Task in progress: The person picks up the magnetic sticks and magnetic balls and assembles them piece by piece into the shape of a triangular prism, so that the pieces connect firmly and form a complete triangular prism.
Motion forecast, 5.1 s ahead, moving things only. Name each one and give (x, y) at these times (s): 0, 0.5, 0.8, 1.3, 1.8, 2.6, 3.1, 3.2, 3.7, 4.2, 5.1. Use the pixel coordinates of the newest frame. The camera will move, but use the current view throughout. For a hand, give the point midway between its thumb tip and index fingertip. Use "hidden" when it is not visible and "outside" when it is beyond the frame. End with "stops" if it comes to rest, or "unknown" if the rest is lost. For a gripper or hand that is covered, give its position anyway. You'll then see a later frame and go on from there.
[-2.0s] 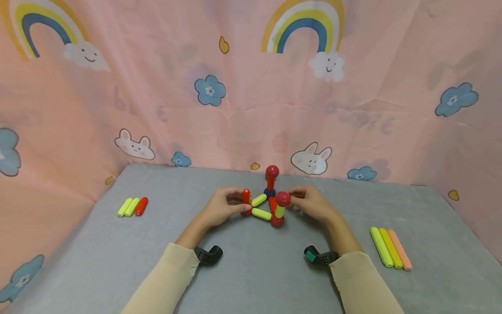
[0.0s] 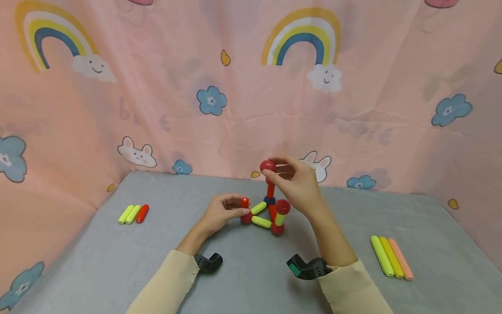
red magnetic ball: (267, 167) (250, 184) (246, 190) (245, 194) (244, 194) (244, 194) (244, 194) (244, 194) (244, 194) (244, 194) hidden
short red magnetic stick: (142, 214) (142, 214) (142, 214) (142, 214) (142, 214) (142, 214) hidden hidden hidden (156, 201) (262, 197)
left hand: (256, 205) (255, 206) (254, 205) (255, 206) (255, 206) (230, 191) (180, 191) (169, 195) (157, 205) (166, 201) (272, 200)
right hand: (274, 166) (253, 186) (250, 192) (250, 196) (251, 191) (290, 174) (287, 178) (288, 182) (287, 206) stops

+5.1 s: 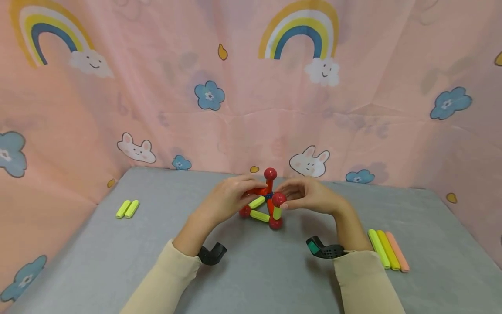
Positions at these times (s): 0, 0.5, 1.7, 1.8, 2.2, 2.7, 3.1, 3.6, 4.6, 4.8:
magnetic stick and ball structure: (265, 204) (265, 204) (264, 203) (267, 201) (282, 202) stops
red magnetic ball: hidden hidden (245, 190) (247, 190) (278, 203) (290, 198) (291, 199) stops
short red magnetic stick: (260, 191) (262, 197) (261, 196) (264, 195) (291, 194) (293, 186) stops
short lime magnetic stick: (132, 208) (132, 208) (132, 208) (132, 208) (132, 208) (132, 208) (132, 208) (161, 199) (228, 178) (252, 180)
left hand: (270, 194) (274, 200) (258, 205) (261, 207) (284, 219) (284, 222) (197, 191) (147, 203) (242, 180) (265, 185)
right hand: (284, 200) (284, 200) (281, 214) (286, 211) (305, 203) (292, 210) (289, 213) stops

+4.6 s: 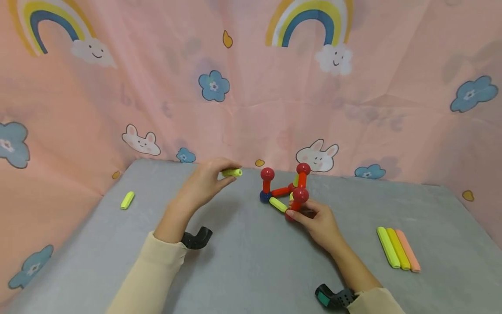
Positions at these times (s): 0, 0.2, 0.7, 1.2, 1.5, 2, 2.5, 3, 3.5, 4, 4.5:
magnetic stick and ball structure: (285, 193) (285, 193) (285, 193) (285, 193) (285, 193) (285, 193) (289, 196) (299, 207) stops
red magnetic ball: (300, 195) (300, 195) (300, 195) (300, 195) (300, 195) (300, 195) (307, 199) (325, 202) (322, 194) (321, 184) (321, 184)
short red magnetic stick: (302, 181) (302, 181) (302, 181) (302, 181) (302, 181) (302, 181) (304, 183) (309, 189) (303, 188) (302, 183) (301, 183)
short lime magnetic stick: (232, 173) (257, 175) (283, 186) (281, 185) (283, 187) (283, 188) (288, 192) (307, 208) (311, 206) (317, 196) (316, 198)
left hand: (246, 174) (271, 179) (296, 191) (294, 190) (295, 192) (296, 192) (288, 191) (289, 189) (291, 197) stops
right hand: (295, 207) (295, 208) (295, 208) (294, 208) (294, 209) (295, 209) (302, 210) (315, 217) (314, 211) (327, 204) (302, 226)

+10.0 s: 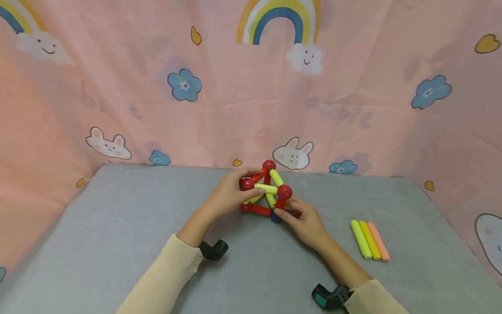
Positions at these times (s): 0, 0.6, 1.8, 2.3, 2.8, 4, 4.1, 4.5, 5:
long lime magnetic stick: (361, 239) (361, 239) (361, 239) (339, 223) (273, 202) (263, 199) (263, 198) (264, 197) (271, 199)
left hand: (271, 182) (267, 184) (259, 203) (263, 198) (257, 181) (260, 185) stops
right hand: (282, 207) (282, 210) (352, 223) (345, 228) (284, 211) (272, 203) (272, 202) (274, 201) (305, 192)

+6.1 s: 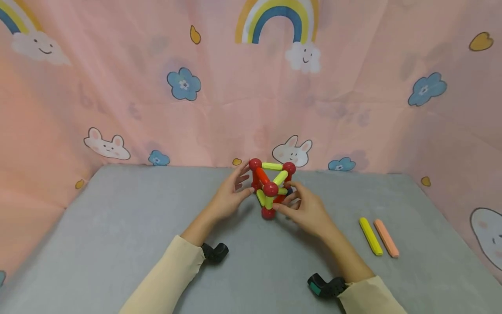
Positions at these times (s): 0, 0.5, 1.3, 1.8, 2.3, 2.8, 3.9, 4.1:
magnetic stick and ball structure: (271, 186) (272, 189) (282, 189) stops
red magnetic ball: (255, 164) (254, 176) (264, 184) stops
short red magnetic stick: (262, 176) (269, 184) (283, 187) stops
short lime magnetic stick: (280, 178) (285, 178) (292, 176) stops
long yellow magnetic stick: (371, 236) (371, 236) (371, 236) (371, 236) (371, 236) (371, 236) (310, 195) (292, 200)
left hand: (259, 173) (260, 177) (273, 185) stops
right hand: (286, 197) (284, 198) (299, 203) (306, 203) (352, 214) (371, 232) (312, 197) (294, 200)

